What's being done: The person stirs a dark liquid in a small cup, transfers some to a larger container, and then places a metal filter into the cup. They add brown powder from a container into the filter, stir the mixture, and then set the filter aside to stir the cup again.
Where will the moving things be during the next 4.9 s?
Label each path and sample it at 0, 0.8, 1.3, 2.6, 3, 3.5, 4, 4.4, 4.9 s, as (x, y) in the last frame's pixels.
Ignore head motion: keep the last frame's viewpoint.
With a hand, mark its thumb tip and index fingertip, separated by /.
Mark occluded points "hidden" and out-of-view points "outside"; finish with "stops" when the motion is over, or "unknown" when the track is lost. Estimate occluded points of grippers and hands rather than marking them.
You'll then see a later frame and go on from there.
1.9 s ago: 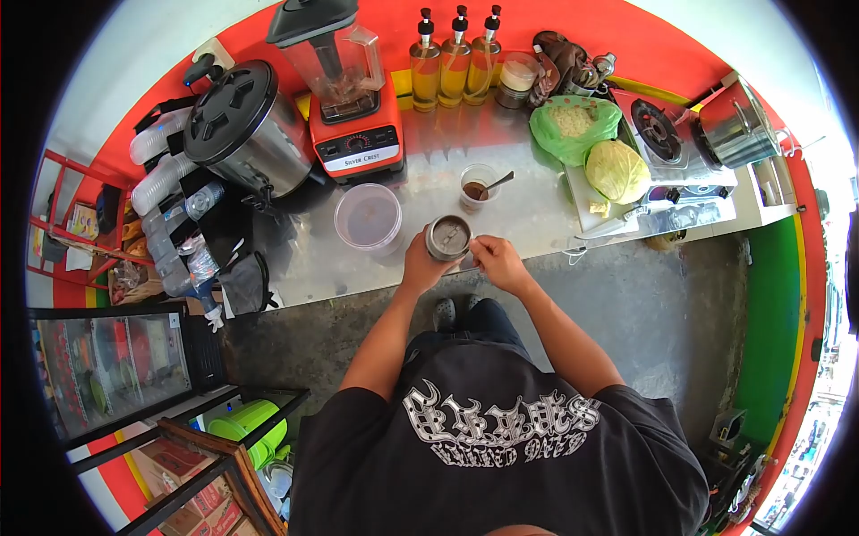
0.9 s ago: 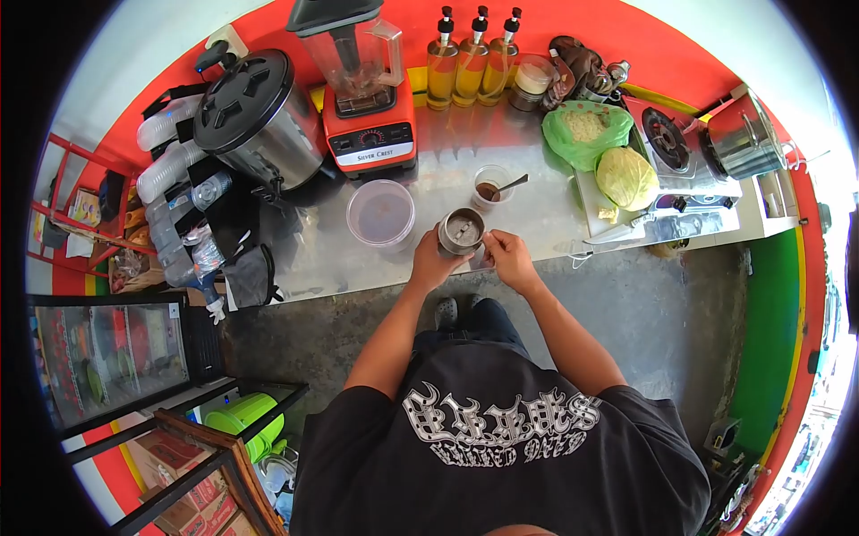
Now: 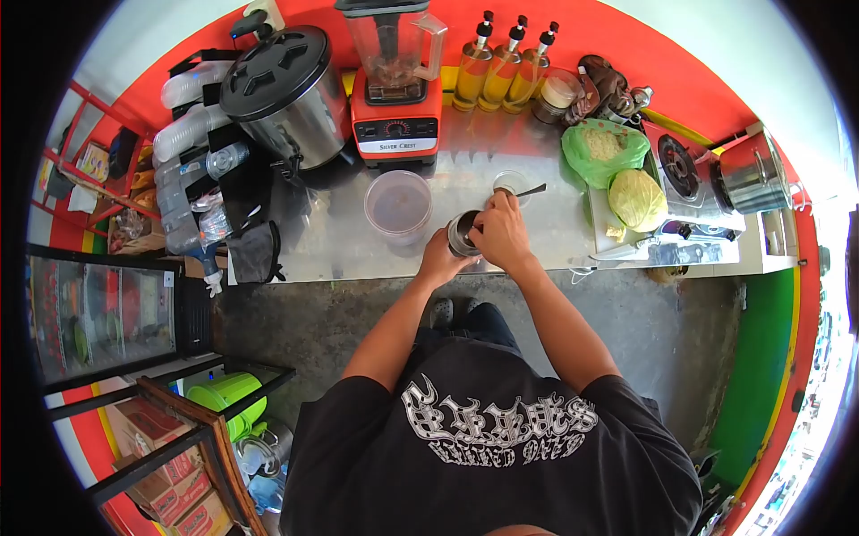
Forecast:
round metal filter press disc: (474, 228) (484, 221) (444, 201) (405, 210) stops
left hand: (479, 254)/(468, 221) (451, 263)/(444, 228) (407, 238)/(399, 217) (476, 253)/(466, 220) (478, 253)/(464, 222) stops
right hand: (476, 229)/(477, 222) (492, 214)/(488, 211) (454, 193)/(451, 188) (490, 243)/(492, 252) (493, 243)/(496, 254) stops

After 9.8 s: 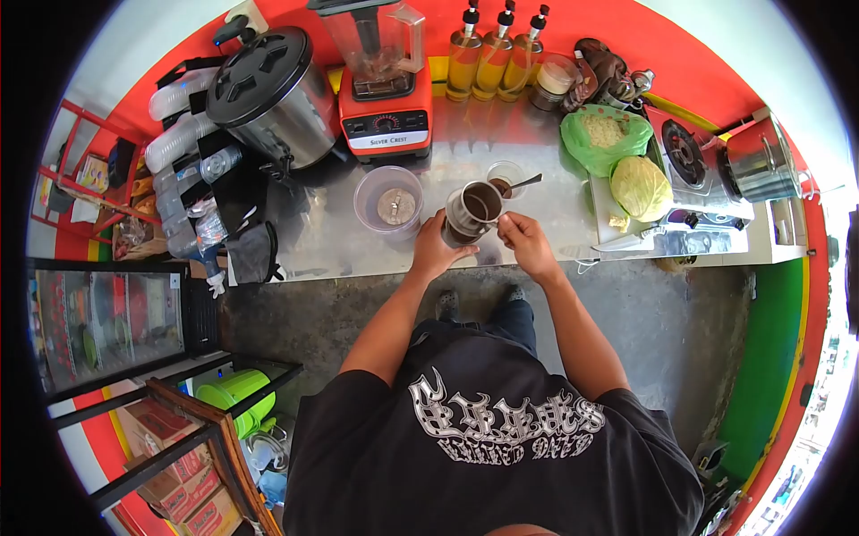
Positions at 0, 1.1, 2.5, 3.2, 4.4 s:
metal coffee filter cup: (476, 206) (463, 224) stops
right hand: (499, 212)/(500, 233) (485, 232)/(491, 240) stops

